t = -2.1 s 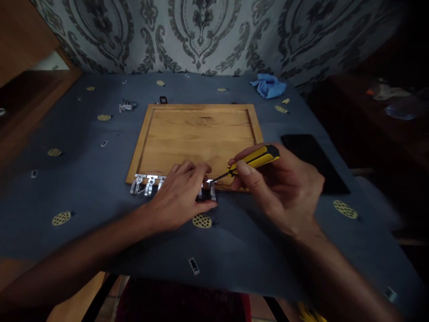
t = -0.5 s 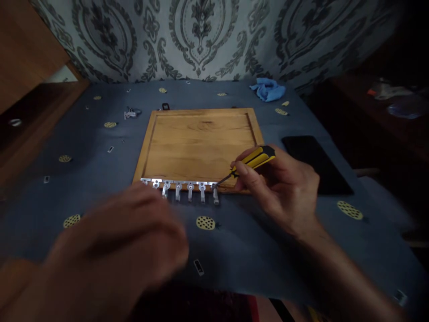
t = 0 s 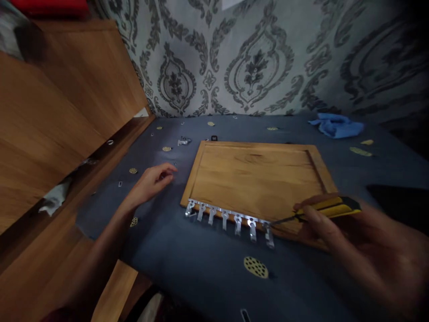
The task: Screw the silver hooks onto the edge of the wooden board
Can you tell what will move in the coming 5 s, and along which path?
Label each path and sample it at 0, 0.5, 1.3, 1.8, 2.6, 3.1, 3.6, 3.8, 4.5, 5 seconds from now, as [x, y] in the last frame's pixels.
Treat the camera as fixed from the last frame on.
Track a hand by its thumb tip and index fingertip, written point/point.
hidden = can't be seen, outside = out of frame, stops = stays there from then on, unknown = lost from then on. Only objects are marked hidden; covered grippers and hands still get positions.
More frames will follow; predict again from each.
yellow and black screwdriver: [320, 210] [322, 212] [327, 211] [337, 213] [341, 212] [342, 211] [346, 213] [349, 213] [348, 213] [339, 211]
left hand: [168, 180]/[171, 178] [174, 165]/[177, 164] [212, 179]/[207, 180] [280, 228]/[275, 228] [290, 233]/[293, 235] [293, 235]/[288, 234] [292, 233]/[288, 233] [296, 234]/[290, 233] [303, 238]/[296, 235] [282, 222]/[276, 222]
right hand: [297, 211]/[298, 212] [298, 211]/[301, 213] [307, 210]/[313, 223] [319, 213]/[338, 234] [323, 212]/[351, 238] [325, 213]/[346, 234] [327, 213]/[362, 242] [330, 214]/[369, 246] [330, 215]/[373, 245] [321, 212]/[348, 235]

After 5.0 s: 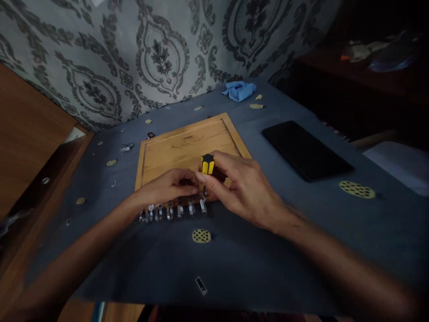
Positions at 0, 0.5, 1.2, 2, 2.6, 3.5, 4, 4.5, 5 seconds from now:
yellow and black screwdriver: [208, 167] [206, 169] [207, 172] [203, 174] [197, 174] [200, 175] [206, 177] [208, 169] [213, 165]
left hand: [201, 190]/[201, 191] [207, 219]/[199, 187] [208, 217]/[197, 181] [208, 216]/[195, 183] [205, 214]/[195, 185] stops
right hand: [199, 174]/[216, 183] [195, 176]/[205, 183] [195, 180]/[201, 179] [193, 178]/[194, 181] [182, 190]/[193, 169] [186, 186]/[205, 176] [188, 190]/[201, 176] [193, 175]/[209, 171] [195, 170]/[212, 170]

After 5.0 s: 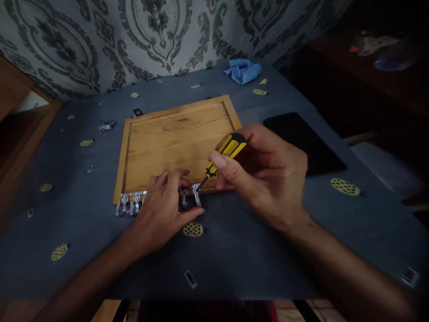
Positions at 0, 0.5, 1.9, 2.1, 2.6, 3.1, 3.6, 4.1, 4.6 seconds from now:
yellow and black screwdriver: [225, 155] [213, 161] [208, 169] [200, 177] [200, 181] [194, 179] [186, 177] [202, 170] [271, 140]
left hand: [196, 204]/[190, 177] [195, 204]/[191, 179] [206, 210]/[191, 172] [202, 209]/[190, 176] [198, 207]/[191, 178] [202, 209]/[192, 178] [198, 206]/[191, 181] [194, 202]/[190, 178] [195, 203]/[189, 179]
right hand: [201, 160]/[221, 161] [198, 174]/[201, 167] [199, 169]/[197, 161] [190, 180]/[199, 174] [180, 191]/[200, 176] [184, 184]/[186, 169] [164, 199]/[180, 177] [180, 182]/[204, 182] [225, 148]/[271, 163]

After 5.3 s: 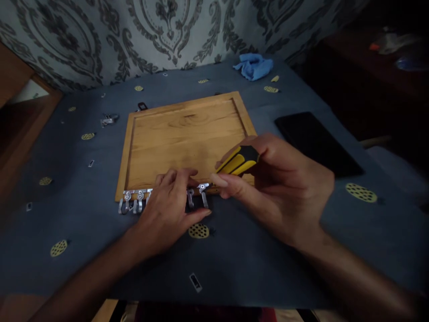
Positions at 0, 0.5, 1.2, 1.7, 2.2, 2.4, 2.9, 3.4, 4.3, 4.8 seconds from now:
yellow and black screwdriver: [235, 164] [223, 180] [256, 164] [246, 161] [223, 178] [224, 177] [247, 179] [269, 181] [231, 181] [224, 182]
right hand: [205, 177]/[226, 176] [201, 190]/[203, 187] [219, 170]/[234, 178] [214, 167]/[234, 182] [200, 191]/[198, 172] [213, 191]/[198, 170] unknown

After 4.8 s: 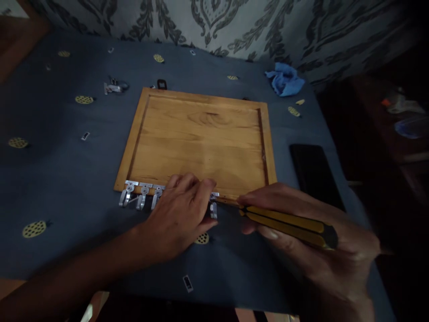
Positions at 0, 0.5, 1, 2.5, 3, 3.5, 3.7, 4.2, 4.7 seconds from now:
yellow and black screwdriver: [282, 223] [280, 224] hidden [305, 232] [299, 223] [280, 216] [284, 220] [283, 220] [325, 237]
right hand: [249, 223]/[244, 198] [236, 212]/[239, 208] unknown

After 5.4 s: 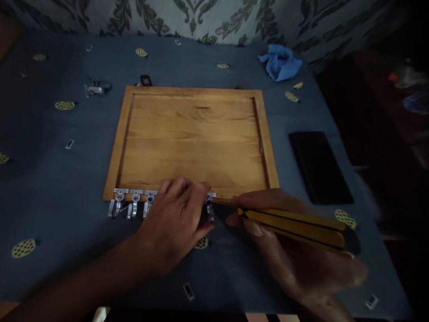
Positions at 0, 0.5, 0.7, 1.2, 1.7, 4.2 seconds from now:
yellow and black screwdriver: [292, 226] [284, 226] [280, 222] [305, 215] [285, 207] [302, 200]
right hand: [239, 216]/[234, 204] [236, 219]/[229, 206] [243, 220]/[235, 208] [263, 209]/[255, 211] [253, 205]/[246, 204] [269, 190]/[269, 183]

